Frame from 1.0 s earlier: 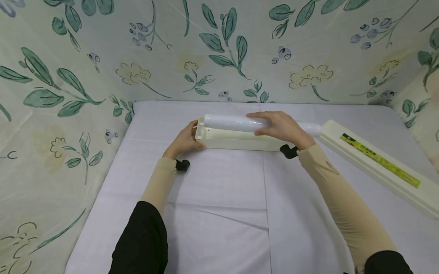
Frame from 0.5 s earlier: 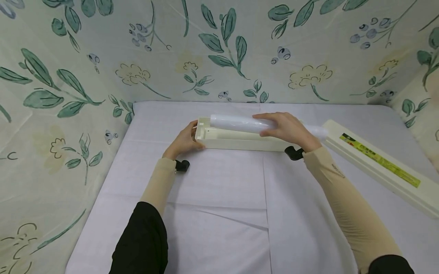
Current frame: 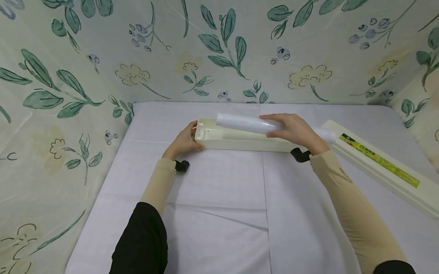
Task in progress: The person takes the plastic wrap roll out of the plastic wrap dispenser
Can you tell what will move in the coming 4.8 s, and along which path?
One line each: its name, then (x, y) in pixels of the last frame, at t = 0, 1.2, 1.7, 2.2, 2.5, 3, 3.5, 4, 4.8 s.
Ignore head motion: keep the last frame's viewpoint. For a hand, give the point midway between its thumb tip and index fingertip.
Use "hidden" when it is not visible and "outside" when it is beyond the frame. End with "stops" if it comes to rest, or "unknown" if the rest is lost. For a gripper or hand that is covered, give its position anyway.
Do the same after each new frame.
white plastic wrap roll: (275, 128) (299, 132) (309, 135) (317, 136) (322, 138) (331, 142) (337, 144) (344, 147) (356, 155)
right hand: (268, 126) (292, 129) (301, 131) (309, 132) (314, 135) (323, 136) (330, 139) (337, 141) (352, 146)

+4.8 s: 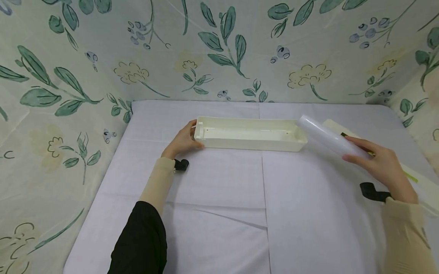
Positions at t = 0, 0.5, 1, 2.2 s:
white plastic wrap roll: (355, 155) (361, 160) (363, 163) (360, 172)
right hand: (351, 145) (359, 151) (361, 155) (354, 163)

